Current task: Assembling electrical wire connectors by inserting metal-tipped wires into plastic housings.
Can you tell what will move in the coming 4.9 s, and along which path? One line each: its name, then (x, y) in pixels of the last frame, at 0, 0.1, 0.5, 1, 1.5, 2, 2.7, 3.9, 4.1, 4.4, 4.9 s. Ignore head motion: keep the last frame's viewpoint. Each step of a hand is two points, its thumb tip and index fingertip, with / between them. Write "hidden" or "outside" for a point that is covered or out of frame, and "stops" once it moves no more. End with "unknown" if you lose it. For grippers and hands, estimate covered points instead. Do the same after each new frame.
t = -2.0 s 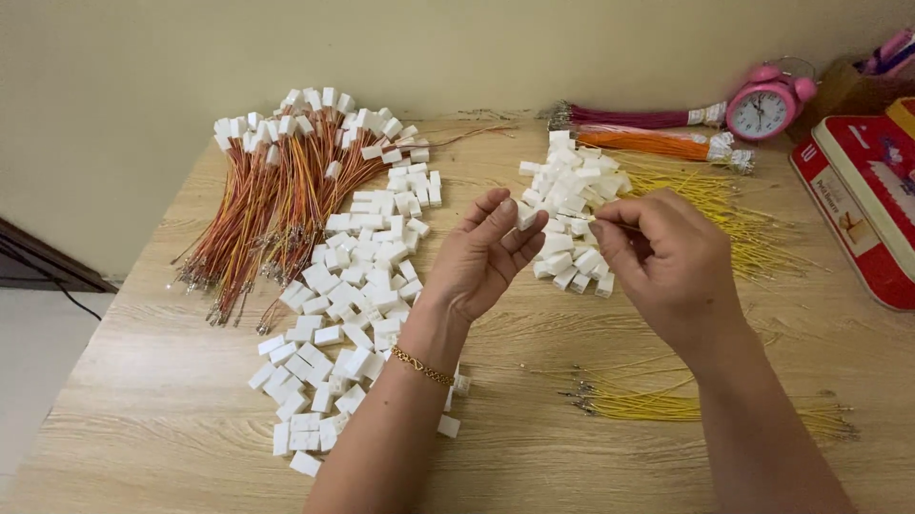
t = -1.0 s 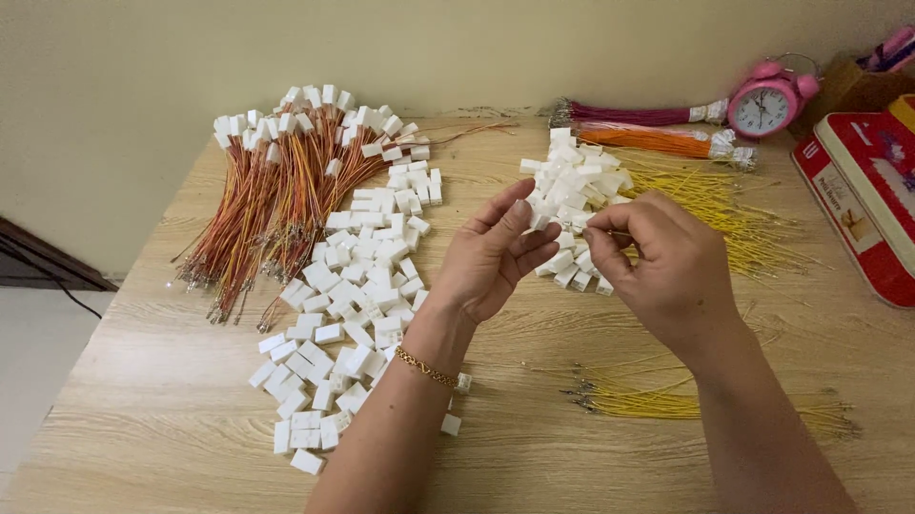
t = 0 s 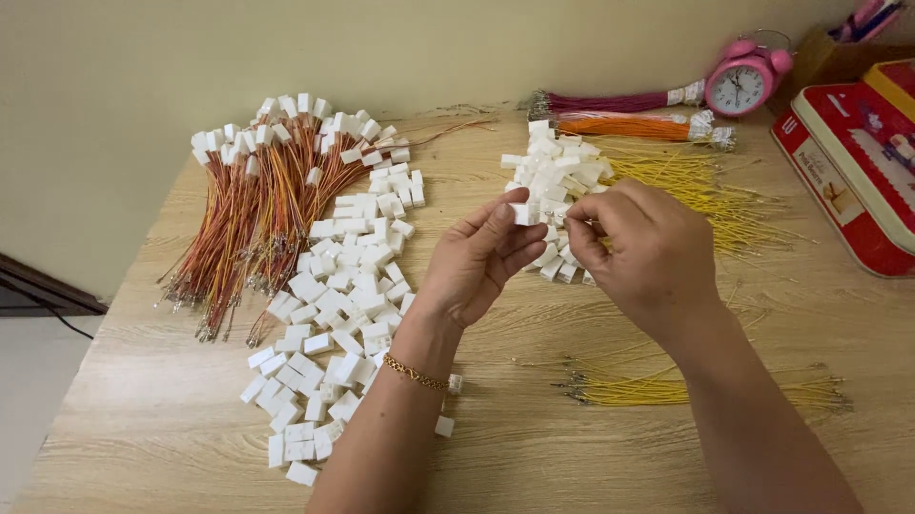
white plastic connector housing: hidden hidden hidden hidden hidden hidden (471, 193) (486, 201) (494, 200) (505, 202) (520, 203)
left hand: (502, 209)/(519, 192) (505, 211)/(523, 194) (513, 215)/(527, 196) (515, 214)/(530, 195) (517, 216)/(524, 197) (394, 222)/(357, 245) (479, 200)/(485, 176) (477, 193)/(472, 188) (471, 193)/(484, 170) (482, 198)/(499, 170) (497, 202)/(513, 176)
right hand: (579, 209)/(578, 217) (575, 212)/(576, 217) (558, 221)/(562, 226) (558, 225)/(558, 224) (559, 229)/(560, 228) (578, 177)/(580, 155) (571, 361)/(576, 356) (575, 208)/(567, 196) (565, 210)/(565, 201) (570, 212)/(570, 204) (577, 209)/(577, 210)

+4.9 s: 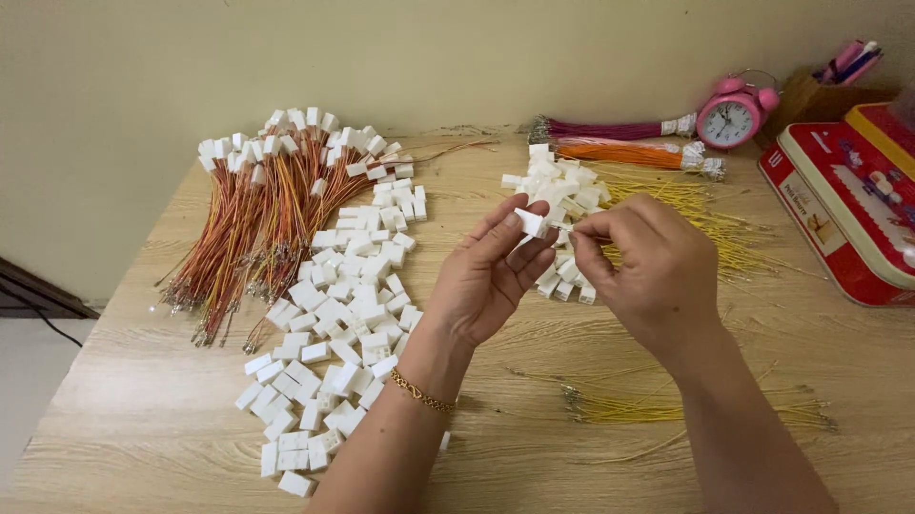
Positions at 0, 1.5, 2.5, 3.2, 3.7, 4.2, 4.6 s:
white plastic connector housing: (530, 223) (546, 234) (546, 229) hidden hidden hidden hidden
yellow metal-tipped wire: (570, 230) (569, 242) (576, 233) (609, 203) hidden hidden hidden
white plastic connector housing: hidden hidden hidden hidden (451, 205) (511, 204) (512, 202)
yellow metal-tipped wire: hidden hidden hidden hidden hidden (540, 340) (587, 208)
left hand: (510, 221)/(523, 198) (528, 235)/(537, 211) (530, 232)/(538, 208) (405, 230)/(391, 234) (471, 207)/(463, 185) (522, 222)/(514, 183) (491, 202)/(505, 178)
right hand: (585, 231)/(586, 232) (580, 237)/(585, 245) (574, 238)/(586, 234) (594, 204)/(598, 200) (555, 364)/(554, 363) (548, 346)/(547, 341) (602, 218)/(595, 209)

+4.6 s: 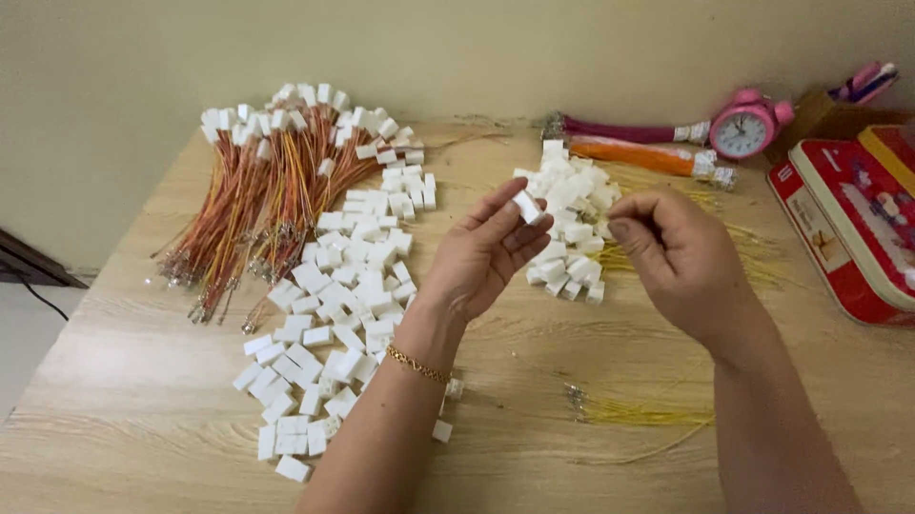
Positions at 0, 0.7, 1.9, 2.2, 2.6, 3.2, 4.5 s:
white plastic connector housing: (528, 207) (525, 216) (547, 226) (549, 226) (553, 230) (555, 233) (563, 235)
yellow metal-tipped wire: (603, 218) (583, 224) (584, 236) (581, 238) (582, 240) (594, 245) (598, 247)
left hand: (508, 205)/(522, 183) (513, 214)/(525, 189) (527, 217)/(545, 203) (530, 220)/(544, 204) (532, 220)/(549, 210) (535, 225)/(548, 215) (546, 230)/(556, 221)
right hand: (617, 229)/(611, 220) (596, 234)/(596, 224) (598, 233)/(602, 239) (598, 234)/(601, 239) (595, 235)/(599, 240) (579, 247)/(582, 241) (590, 248)/(588, 244)

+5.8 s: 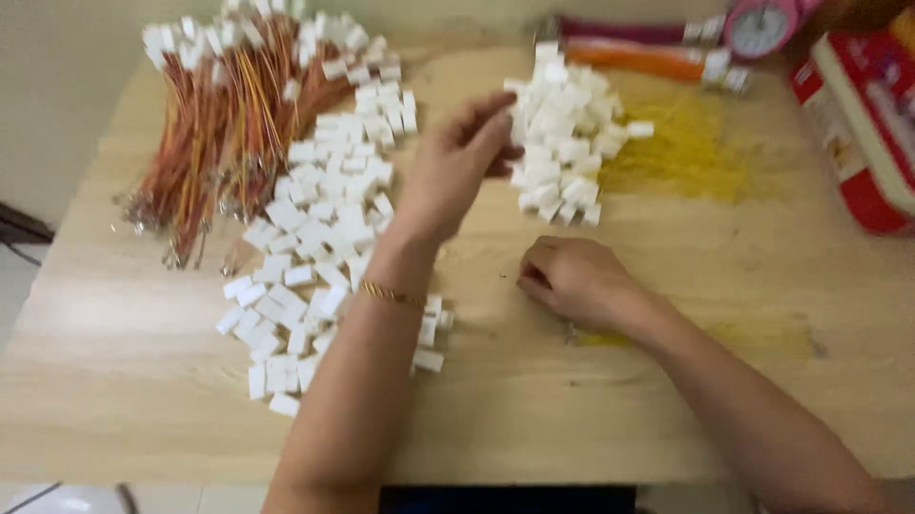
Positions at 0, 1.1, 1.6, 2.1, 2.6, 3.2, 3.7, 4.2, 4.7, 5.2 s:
white plastic connector housing: (508, 114) (522, 117) (534, 121) (542, 127) stops
yellow metal-tipped wire: (518, 278) (576, 124) (580, 128) (577, 137) (582, 138) (578, 139) (581, 140) (597, 146) (598, 144) (592, 139)
left hand: (505, 123)/(513, 99) (497, 110)/(518, 100) (509, 115)/(528, 102) (524, 122)/(536, 107) (522, 124)/(537, 105) (518, 124)/(533, 113) (525, 124)/(538, 111) (527, 127)/(538, 120) (536, 130)/(542, 122) (527, 131)/(532, 128)
right hand: (526, 282)/(534, 277) (588, 124)/(587, 118) (595, 128)/(600, 132) (584, 134)/(589, 141) (592, 130)/(595, 140) (593, 134)/(597, 143) (597, 139)/(602, 147) (586, 133)/(590, 148) (584, 134)/(589, 143) (579, 131)/(581, 139)

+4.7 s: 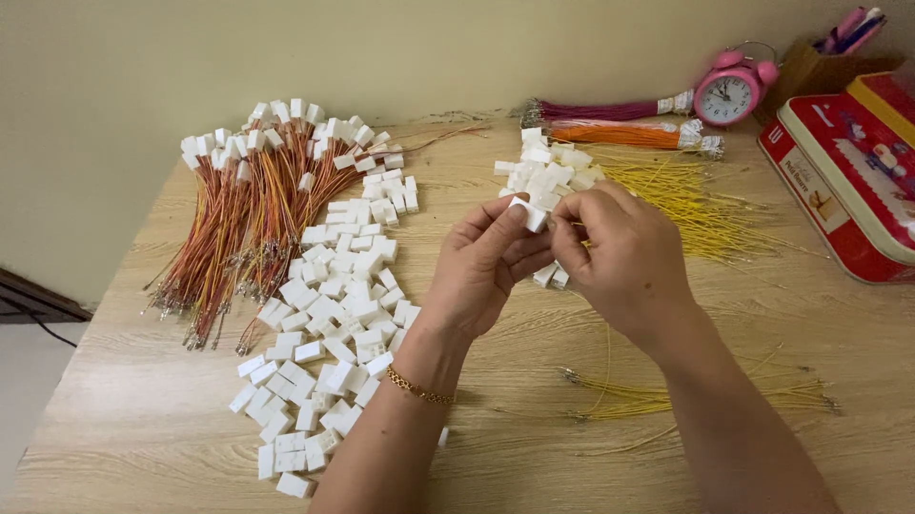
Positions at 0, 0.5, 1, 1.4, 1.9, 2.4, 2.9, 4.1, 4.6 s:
white plastic connector housing: (529, 214) (524, 211) (521, 210) (529, 202) (472, 121) hidden hidden hidden hidden
yellow metal-tipped wire: (569, 224) (563, 219) (564, 221) (581, 206) (559, 150) hidden hidden hidden hidden
yellow metal-tipped wire: (608, 340) (608, 340) (608, 340) (608, 340) (608, 340) (608, 340) (599, 308) (623, 240) (492, 298)
left hand: (515, 211)/(522, 202) (508, 211)/(514, 206) (507, 208)/(514, 205) (512, 205)/(520, 191) (463, 120)/(468, 118) (516, 187)/(498, 156) (457, 248)/(453, 207) (413, 312)/(406, 318) (452, 205)/(474, 187)
right hand: (556, 215)/(561, 224) (551, 213)/(554, 219) (550, 221)/(550, 226) (566, 205)/(570, 205) (690, 250)/(688, 249) (570, 311)/(584, 302) (586, 244)/(600, 236) (675, 207)/(679, 203) (574, 240)/(573, 228)

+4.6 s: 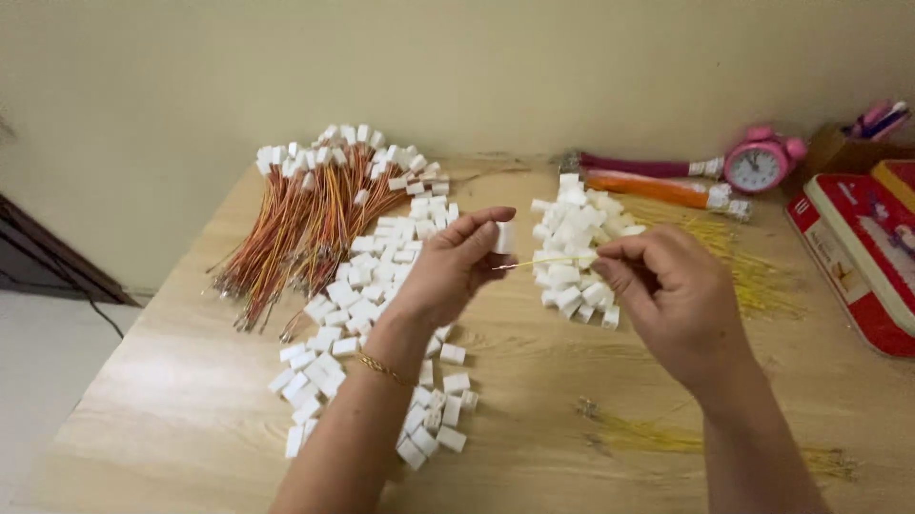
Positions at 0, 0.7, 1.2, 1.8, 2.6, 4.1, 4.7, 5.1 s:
white plastic connector housing: (502, 237) (532, 245) (529, 252) (541, 253) (547, 263) stops
yellow metal-tipped wire: (575, 258) (598, 243) (596, 253) (612, 254) (640, 262) (613, 264) (618, 263) (625, 266)
left hand: (490, 229)/(510, 215) (531, 251)/(536, 228) (520, 251)/(528, 229) (530, 254)/(541, 241) (528, 252)/(550, 240) (538, 252)/(546, 244) (541, 252)/(547, 244) (534, 250)/(546, 243)
right hand: (602, 267)/(602, 257) (592, 263)/(585, 240) (598, 265)/(601, 259) (597, 265)/(598, 258) (605, 274)/(607, 274) (580, 275)/(580, 275) (581, 271)/(580, 273) (586, 272)/(589, 276)

